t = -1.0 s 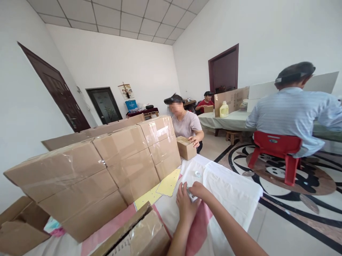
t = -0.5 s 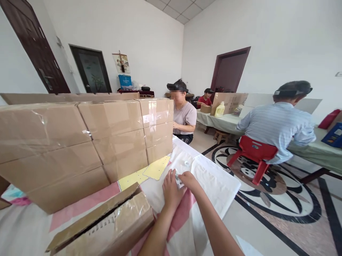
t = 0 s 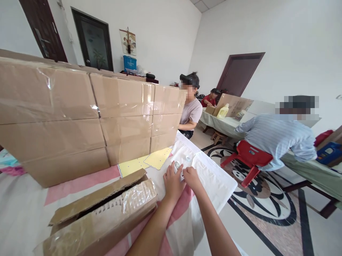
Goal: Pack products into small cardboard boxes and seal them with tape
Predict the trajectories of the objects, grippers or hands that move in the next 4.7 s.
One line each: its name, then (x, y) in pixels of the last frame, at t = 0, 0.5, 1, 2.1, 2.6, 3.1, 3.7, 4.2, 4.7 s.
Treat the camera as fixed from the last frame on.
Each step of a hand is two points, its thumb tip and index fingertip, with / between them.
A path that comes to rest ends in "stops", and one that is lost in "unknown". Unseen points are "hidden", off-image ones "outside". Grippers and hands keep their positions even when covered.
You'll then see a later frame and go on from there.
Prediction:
strip of clear tape: hidden hidden hidden (184, 179) (180, 179) (181, 181) (180, 183) (179, 195) (171, 227)
left hand: (183, 178)/(182, 165) (183, 178)/(183, 166) (183, 179)/(182, 168) (183, 180)/(182, 168) (181, 179)/(182, 168) (181, 178)/(177, 162) (180, 180)/(176, 162) (177, 197)/(175, 189) (168, 231)/(172, 224)

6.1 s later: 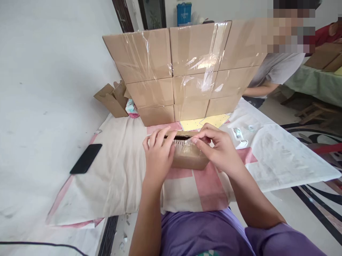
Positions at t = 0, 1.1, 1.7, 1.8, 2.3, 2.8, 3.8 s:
small taped cardboard box: (184, 151) (181, 149) (181, 148) (181, 148) (182, 147) (183, 147) (281, 129)
strip of clear tape: (189, 141) (180, 141) (184, 141) (184, 141) (184, 141) (184, 142) hidden
left hand: (174, 142)/(177, 133) (185, 157)/(177, 135) (185, 156)/(178, 135) (185, 156)/(178, 135) (185, 157)/(178, 136) (184, 157)/(180, 136) (166, 150)/(166, 136)
right hand: (193, 138)/(191, 143) (184, 137)/(188, 144) (190, 138)/(193, 144) (190, 139)/(193, 144) (190, 139)/(192, 142) (190, 139)/(192, 132) (297, 159)/(325, 132)

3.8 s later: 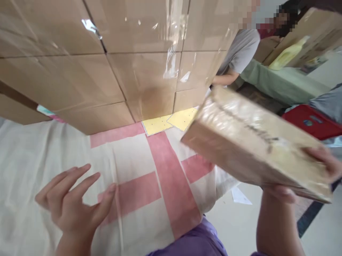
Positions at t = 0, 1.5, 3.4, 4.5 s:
small taped cardboard box: (256, 142) (221, 94) stops
small cardboard box with notched flaps: (16, 107) (16, 107) outside (148, 144)
bunch of blue and pink wet wipe packs: (49, 114) (49, 114) (8, 131) (151, 189)
left hand: (114, 184)/(99, 175) (61, 188)/(53, 175) outside (127, 180)/(115, 153)
right hand: (275, 185)/(301, 148) (213, 124)/(213, 124) (30, 160)/(16, 140) (160, 206)/(152, 197)

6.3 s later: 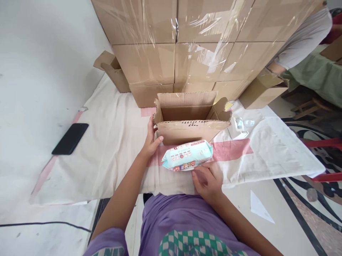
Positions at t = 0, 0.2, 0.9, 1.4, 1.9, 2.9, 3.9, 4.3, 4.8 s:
small cardboard box with notched flaps: (191, 119) (192, 120) (190, 113) (191, 116) (189, 116) (189, 118) (186, 119) (184, 116) (192, 111)
bunch of blue and pink wet wipe packs: (187, 156) (188, 156) (183, 147) (188, 173) (202, 168) (188, 95) (184, 110) (184, 114) (185, 118)
left hand: (164, 136)/(154, 115) (162, 137)/(152, 114) (161, 136)/(152, 115) (163, 137)/(153, 115) (164, 138)/(154, 115) (163, 138)/(154, 115) (165, 141)/(154, 115) (166, 141)/(154, 115) (171, 141)/(165, 119)
right hand: (195, 171)/(195, 169) (195, 172)/(194, 169) (193, 160)/(188, 150) (201, 178)/(193, 164) (217, 176)/(207, 152) (198, 94)/(193, 73) unknown

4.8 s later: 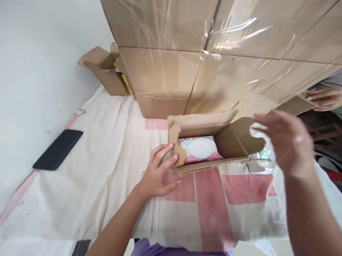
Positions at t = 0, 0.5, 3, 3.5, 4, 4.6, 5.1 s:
small cardboard box with notched flaps: (214, 144) (228, 130) (221, 155) (222, 156) (245, 164) stops
left hand: (181, 180)/(178, 155) (182, 148)/(174, 123) unknown
right hand: (290, 135)/(270, 110) (233, 159)/(253, 138) (221, 159)/(226, 142) (218, 165)/(227, 142) (311, 168)/(304, 165) (278, 157)/(271, 161) (274, 160)/(264, 166)

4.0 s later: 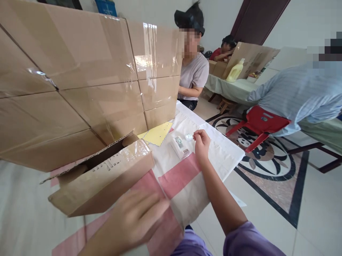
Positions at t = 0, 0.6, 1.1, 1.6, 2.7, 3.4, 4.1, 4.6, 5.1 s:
right hand: (197, 137)/(194, 136) (186, 138)/(185, 143) (185, 141)/(184, 149) (183, 142)/(181, 150) unknown

